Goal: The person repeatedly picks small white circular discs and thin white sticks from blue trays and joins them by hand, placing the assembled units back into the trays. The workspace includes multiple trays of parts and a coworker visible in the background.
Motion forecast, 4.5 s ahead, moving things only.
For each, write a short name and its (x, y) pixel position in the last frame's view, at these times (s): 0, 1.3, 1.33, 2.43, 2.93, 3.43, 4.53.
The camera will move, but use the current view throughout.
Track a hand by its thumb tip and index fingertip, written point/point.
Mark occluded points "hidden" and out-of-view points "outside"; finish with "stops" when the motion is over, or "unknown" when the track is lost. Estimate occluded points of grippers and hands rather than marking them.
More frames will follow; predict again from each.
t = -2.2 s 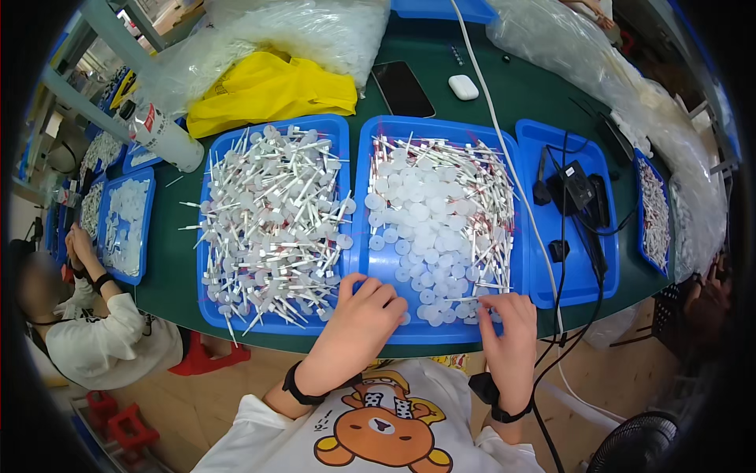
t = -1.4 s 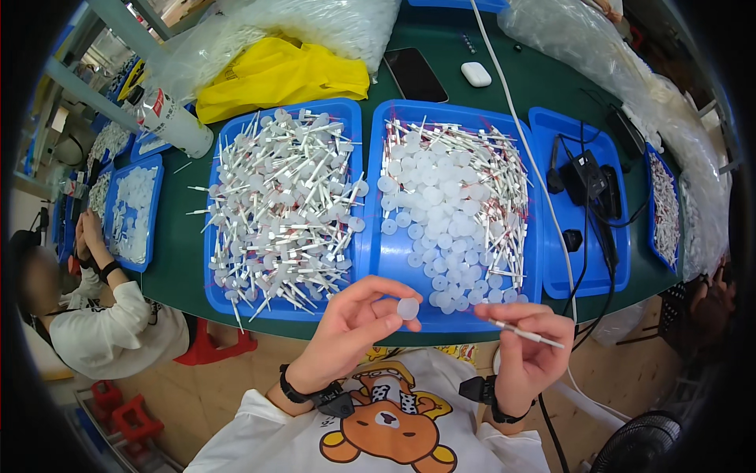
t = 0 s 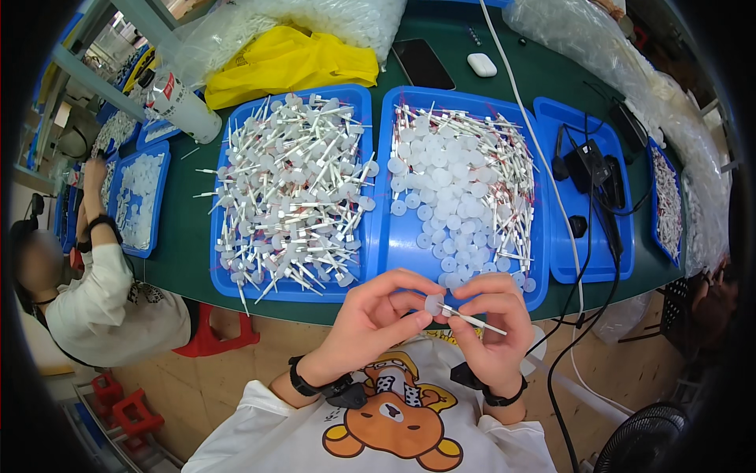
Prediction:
translucent white disc: (433, 305) (347, 290) (320, 278) hidden hidden hidden hidden
thin white stick with red wires: (472, 320) (380, 284) (354, 271) hidden hidden hidden hidden
translucent white disc: hidden hidden hidden hidden (432, 289) (445, 282) (453, 301)
thin white stick with red wires: hidden hidden hidden (508, 256) (504, 278) (491, 300) (469, 306)
left hand: (424, 322)/(436, 292) (347, 305)/(341, 281) (319, 294)/(309, 271) (451, 293)/(453, 273) (443, 295)/(440, 277) (440, 297)/(445, 268) (441, 314)/(453, 284)
right hand: (447, 316)/(460, 303) (443, 308)/(442, 289) (455, 304)/(455, 284) (515, 265)/(520, 255) (505, 289)/(512, 274) (491, 306)/(492, 289) (474, 314)/(476, 294)

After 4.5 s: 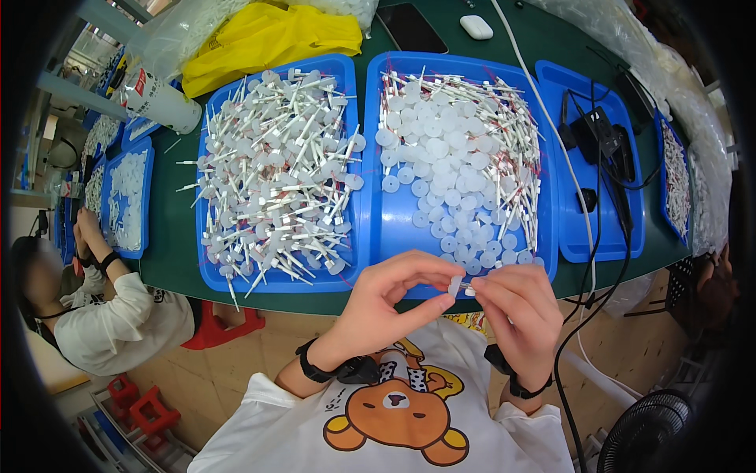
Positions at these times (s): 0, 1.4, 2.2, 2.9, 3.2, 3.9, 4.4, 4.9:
translucent white disc: (455, 286) (433, 306) (438, 316) hidden hidden hidden hidden hidden
thin white stick with red wires: (472, 292) (455, 308) (455, 321) hidden hidden hidden hidden hidden
left hand: (442, 301)/(454, 268) (426, 321)/(427, 297) (432, 331)/(433, 300) (204, 259)/(193, 253) (214, 272)/(210, 272) (441, 267)/(438, 252) (430, 274)/(432, 261) (424, 281)/(433, 243)
right hand: (478, 299)/(479, 280) (468, 315)/(468, 301) (458, 328)/(466, 315) (475, 302)/(479, 282) (486, 291)/(490, 274) (524, 262)/(527, 252) (508, 231)/(520, 206) (495, 293)/(496, 270)

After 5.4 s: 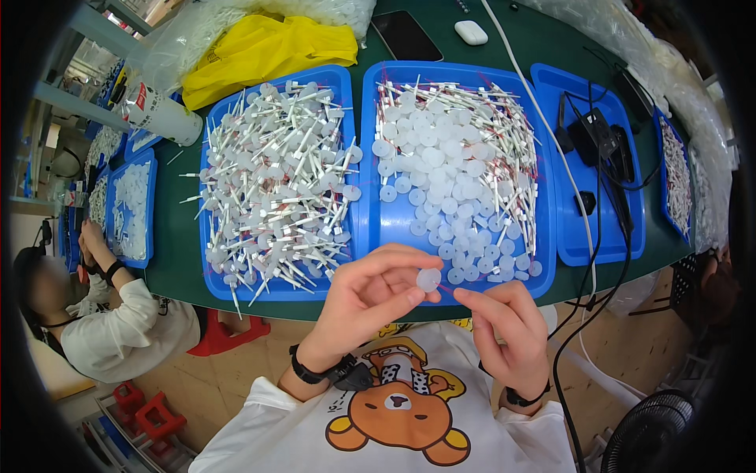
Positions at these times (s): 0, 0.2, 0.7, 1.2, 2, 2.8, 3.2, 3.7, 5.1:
translucent white disc: (429, 279) (428, 281) (433, 286) (433, 289) (444, 307) (427, 333) (405, 330) hidden hidden
thin white stick with red wires: (499, 338) (499, 340) hidden hidden (466, 308) (438, 332) (416, 327) hidden hidden
left hand: (418, 294)/(434, 261) (419, 298)/(435, 263) (424, 303)/(440, 271) (424, 306)/(440, 274) (437, 327)/(452, 294) (419, 341)/(431, 318) (395, 342)/(401, 318) (240, 279)/(232, 258) (439, 287)/(449, 273)
right hand: (475, 321)/(460, 290) (475, 323)/(459, 292) (479, 323)/(464, 291) (476, 327)/(457, 297) (464, 317)/(467, 292) (442, 338)/(442, 331) (426, 331)/(417, 319) (485, 277)/(484, 261) (524, 249)/(532, 240)

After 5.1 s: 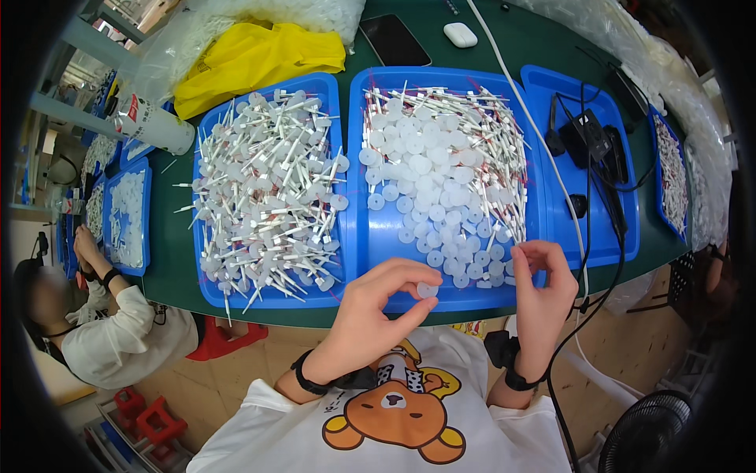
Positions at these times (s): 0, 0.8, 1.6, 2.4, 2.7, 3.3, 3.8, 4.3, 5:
translucent white disc: (428, 290) (412, 287) (421, 308) (422, 324) (415, 327) hidden hidden hidden hidden
thin white stick with red wires: (516, 240) (456, 313) (458, 315) (434, 326) (426, 324) hidden hidden hidden hidden
left hand: (426, 293)/(437, 280) (396, 282)/(411, 274) (413, 324)/(417, 291) (419, 338)/(424, 313) (414, 340)/(414, 314) (228, 275)/(211, 256) (431, 282)/(438, 261) (428, 270)/(437, 248) (434, 274)/(433, 260)
right hand: (514, 254)/(521, 245) (464, 323)/(459, 302) (468, 330)/(461, 307) (436, 331)/(437, 320) (422, 327)/(424, 319) (462, 289)/(462, 267) (505, 289)/(505, 276) (497, 267)/(496, 246) (495, 244)/(502, 238)

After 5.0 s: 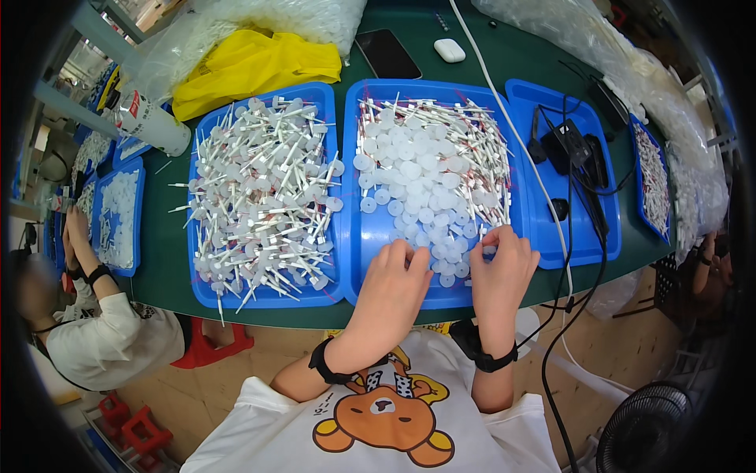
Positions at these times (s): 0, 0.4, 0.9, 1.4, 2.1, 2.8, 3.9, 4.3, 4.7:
translucent white disc: hidden (424, 279) (415, 292) (409, 284) (411, 289) (427, 303) (228, 256) hidden hidden
thin white stick with red wires: hidden (494, 241) (479, 306) (473, 318) (457, 315) (442, 312) (248, 247) hidden hidden
left hand: (424, 276)/(422, 262) (426, 293)/(428, 265) (423, 303)/(427, 277) (408, 299)/(416, 265) (409, 312)/(411, 280) (424, 324)/(427, 295) (243, 267)/(222, 250) (325, 267)/(318, 245) (438, 281)/(450, 264)
right hand: (480, 247)/(488, 241) (486, 255)/(491, 240) (463, 304)/(470, 281) (451, 313)/(455, 295) (455, 318)/(447, 298) (439, 319)/(446, 305) (474, 276)/(480, 245) (521, 258)/(524, 241) (498, 275)/(496, 265)

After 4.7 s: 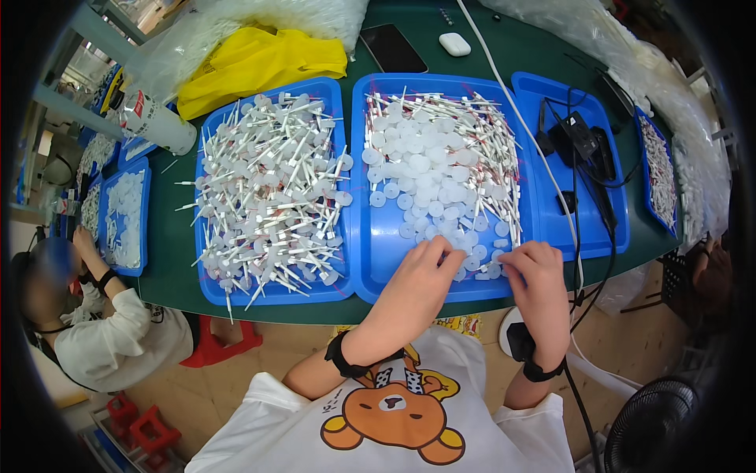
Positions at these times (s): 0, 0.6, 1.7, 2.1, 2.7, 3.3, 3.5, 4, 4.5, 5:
translucent white disc: hidden (446, 260) (425, 274) (434, 283) (434, 304) (339, 273) hidden hidden hidden hidden
thin white stick with red wires: hidden hidden hidden hidden (444, 302) (369, 271) hidden hidden hidden hidden
left hand: (448, 275)/(460, 258) (442, 273)/(448, 250) (422, 290)/(430, 261) (428, 301)/(438, 270) (428, 316)/(434, 293) (344, 284)/(333, 257) (244, 237)/(221, 211) (436, 287)/(453, 271) (494, 375)/(508, 367) (499, 361)/(506, 359)
right hand: (508, 268)/(506, 258) (487, 275)/(490, 268) (464, 310)/(456, 281) (458, 309)/(451, 280) (443, 311)/(443, 305) (458, 289)/(457, 271) (479, 290)/(476, 274) (402, 356)/(400, 328) (356, 379)/(331, 338) (359, 361)/(332, 334)

